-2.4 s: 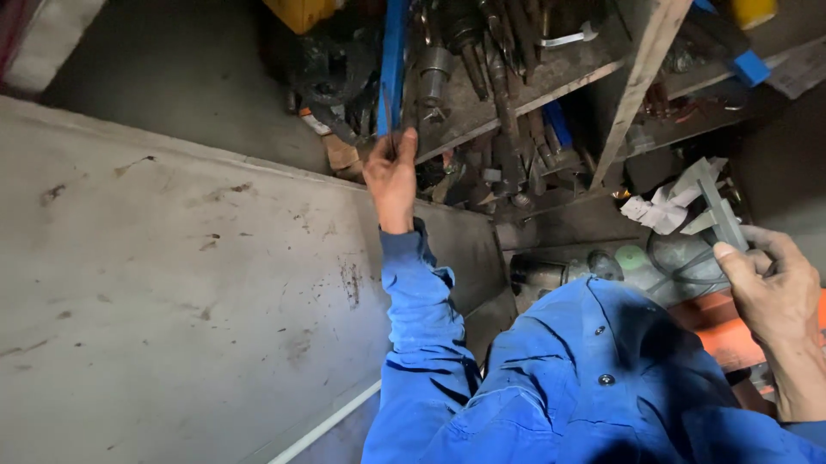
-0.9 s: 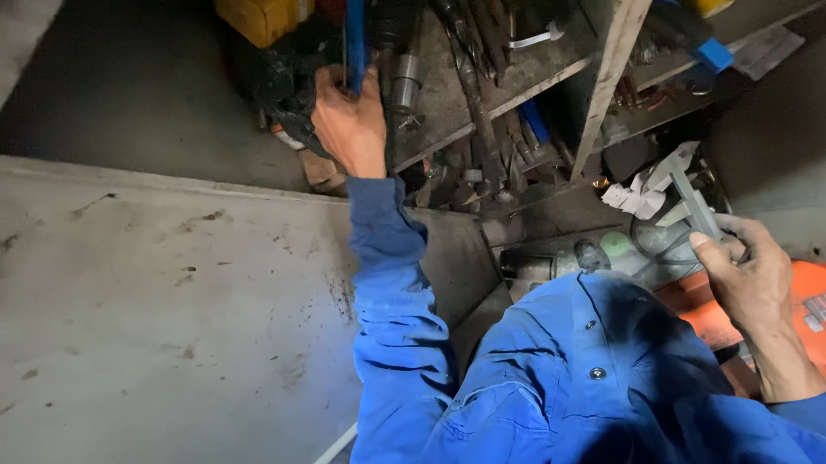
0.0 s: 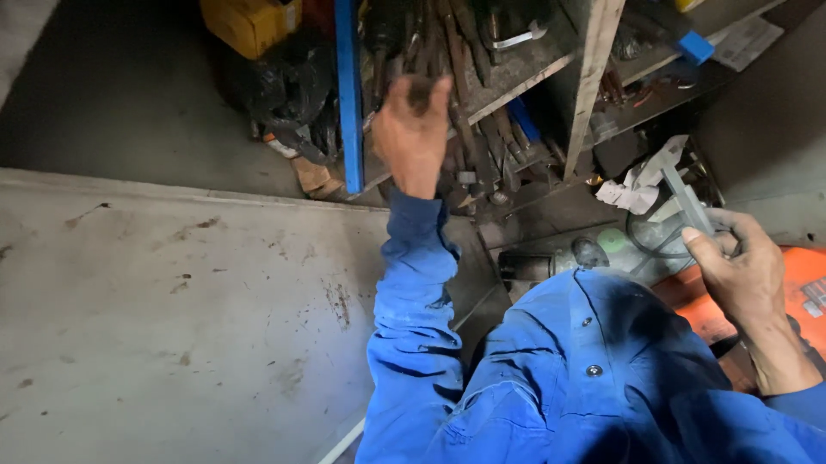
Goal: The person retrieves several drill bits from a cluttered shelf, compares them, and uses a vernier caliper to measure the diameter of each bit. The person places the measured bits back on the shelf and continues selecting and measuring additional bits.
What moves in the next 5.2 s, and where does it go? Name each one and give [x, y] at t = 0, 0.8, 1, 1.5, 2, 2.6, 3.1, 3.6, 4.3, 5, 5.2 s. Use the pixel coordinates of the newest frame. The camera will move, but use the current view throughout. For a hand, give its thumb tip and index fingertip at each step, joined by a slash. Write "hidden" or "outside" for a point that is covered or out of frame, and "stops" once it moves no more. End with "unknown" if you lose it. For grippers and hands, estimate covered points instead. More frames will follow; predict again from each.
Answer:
steel vernier caliper: [689, 206] [710, 213] [709, 210] [686, 207] [695, 209] [694, 204] [711, 205] [699, 205] [690, 209] [676, 212] [682, 220]
thin copper-colored rod: hidden [494, 53] [489, 47] [476, 34] [461, 20] [480, 15] [495, 11] hidden hidden [434, 195] hidden
dark long drill bit: hidden hidden hidden hidden hidden hidden hidden hidden hidden [448, 108] [411, 128]
bent silver socket wrench: [519, 39] [519, 39] [519, 39] [519, 39] [519, 39] [489, 44] hidden hidden [478, 90] stops
left hand: [445, 82]/[419, 83] [488, 80]/[464, 91] [460, 101]/[443, 97] [446, 139]/[434, 167] [478, 50]/[440, 51] [470, 26]/[448, 30] [515, 34]/[485, 11] [524, 35]/[498, 37] [460, 59]/[442, 62] [412, 133]/[418, 142] [398, 128]/[400, 148]
right hand: [690, 237]/[711, 223] [709, 247]/[728, 232] [710, 244]/[726, 231] [688, 239]/[704, 226] [697, 239]/[713, 224] [697, 234]/[713, 217] [711, 239]/[730, 229] [699, 240]/[713, 223] [691, 240]/[708, 225] [676, 241]/[693, 222] [682, 245]/[701, 226]

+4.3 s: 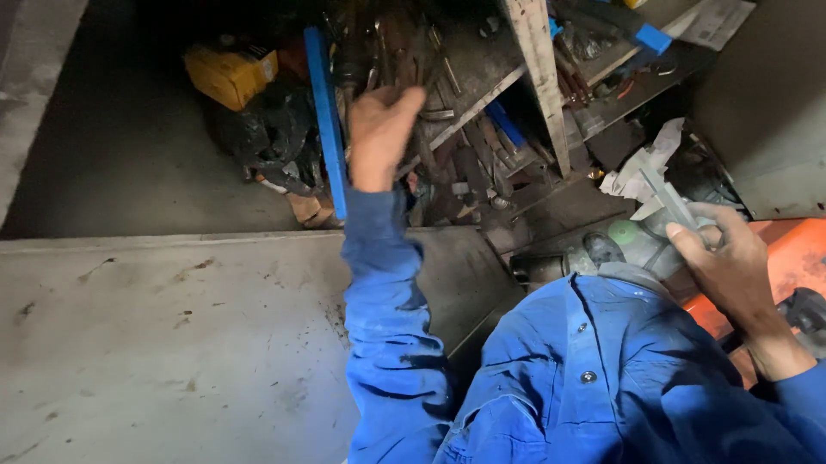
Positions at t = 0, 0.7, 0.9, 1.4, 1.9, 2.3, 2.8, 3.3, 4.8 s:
steel vernier caliper: [670, 200] [656, 205] [662, 212] [668, 236] [772, 344] outside outside outside outside
thin copper-colored rod: hidden [416, 215] hidden hidden hidden hidden outside outside hidden
large silver twist drill bit: hidden hidden hidden hidden hidden outside outside outside [757, 304]
dark long drill bit: hidden [419, 133] [387, 155] hidden hidden hidden hidden hidden hidden
left hand: [418, 89]/[406, 93] [388, 160]/[396, 167] [374, 157]/[379, 175] [353, 141]/[379, 136] [563, 214]/[565, 227] [762, 309]/[752, 307] outside outside [807, 332]/outside
right hand: [674, 231]/[691, 213] [659, 233]/[675, 212] [665, 236]/[683, 215] [664, 263]/[688, 246] [750, 358]/[766, 354] outside outside outside outside

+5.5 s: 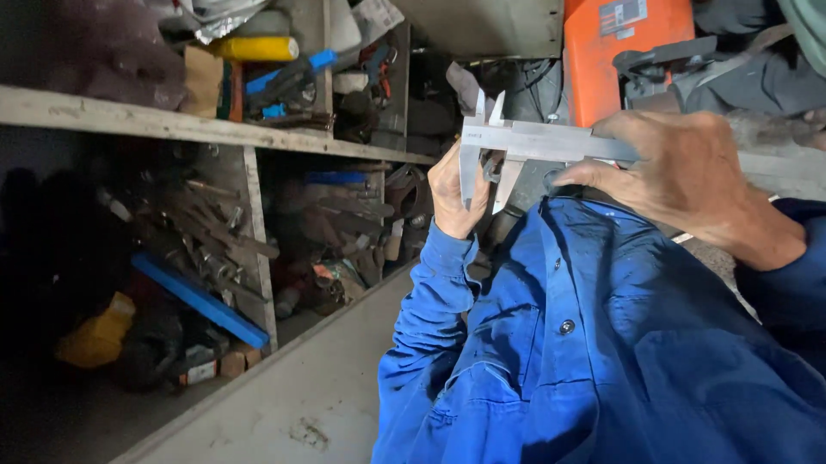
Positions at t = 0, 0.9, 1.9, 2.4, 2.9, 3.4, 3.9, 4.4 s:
steel vernier caliper: [561, 143] [520, 196] [569, 143] [575, 194] [491, 181] [489, 179] [492, 205] [532, 223]
thin copper-colored rod: hidden hidden hidden [379, 227] [393, 222] [392, 205] [392, 190] [391, 175]
large silver twist drill bit: [490, 169] [462, 218] [408, 212] [399, 206] [414, 205] [421, 203] [398, 193] [404, 180]
left hand: [481, 157]/[487, 139] [464, 206]/[461, 192] [420, 213]/[426, 205] [360, 215]/[373, 204] [379, 212]/[397, 201] [421, 207]/[434, 196] [401, 192]/[414, 179] [402, 178]/[417, 170]
right hand: [568, 185]/[605, 137] [528, 231]/[583, 197] [563, 180]/[593, 156] [573, 227]/[583, 218] [497, 220]/[502, 210] [492, 212]/[499, 209] [498, 231]/[512, 233] [531, 242]/[532, 225]

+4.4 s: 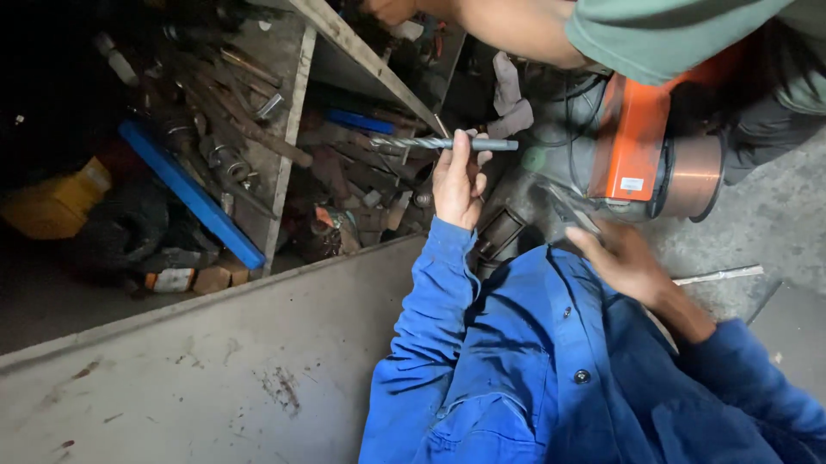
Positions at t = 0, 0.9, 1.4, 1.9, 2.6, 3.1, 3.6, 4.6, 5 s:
steel vernier caliper: [574, 215] [618, 248] [616, 243] [614, 241] [593, 231] [595, 228] [591, 228] [602, 221] [620, 197]
thin copper-colored rod: [444, 130] hidden hidden [477, 171] [527, 196] hidden hidden [540, 206] hidden
large silver twist drill bit: [445, 143] [441, 115] [466, 80] outside stops
left hand: [456, 136]/[471, 134] [478, 119]/[480, 121] [495, 115]/[488, 115] [479, 180]/[496, 184] [539, 216]/[545, 205] [564, 233]/[550, 198] [554, 223]/[552, 202] [554, 207]/[546, 199] [567, 186]/[556, 182]
right hand: [571, 233]/[569, 219] [621, 269]/[637, 254] [619, 267]/[634, 251] [618, 260]/[636, 242] [588, 255]/[607, 239] [592, 247]/[609, 230] [586, 241]/[600, 235] [605, 231]/[617, 233] [621, 206]/[636, 212]

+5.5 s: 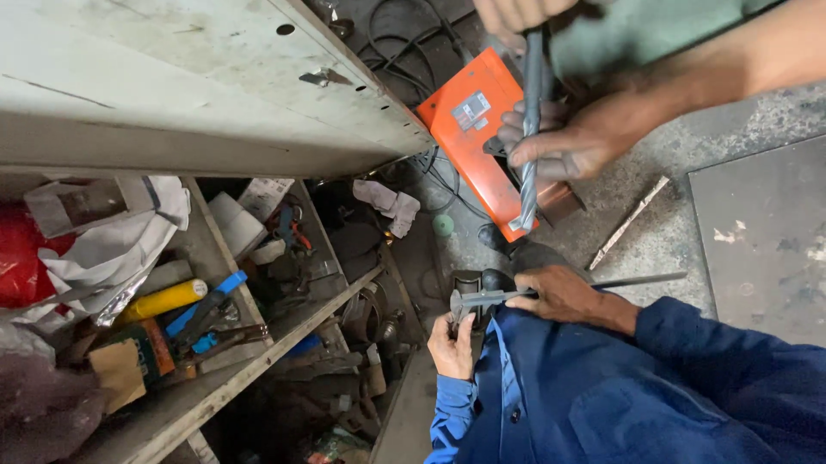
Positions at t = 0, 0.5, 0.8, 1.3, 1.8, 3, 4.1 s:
steel vernier caliper: [503, 296] [499, 302] [491, 304] [517, 167] [489, 344] [495, 301] [507, 386]
thin copper-colored rod: hidden hidden [449, 339] [442, 347] [429, 344] [442, 343] [429, 389]
left hand: [468, 316]/[460, 317] [460, 319]/[454, 322] [459, 335]/[453, 337] [444, 362]/[452, 361] [438, 353]/[442, 344] [445, 354]/[459, 350] [439, 404]/[462, 395]
right hand: [511, 307]/[527, 296] [505, 314]/[523, 300] [505, 318]/[515, 305] [529, 222]/[537, 230] [499, 355]/[501, 336] [511, 329]/[521, 313] [510, 403]/[512, 378]

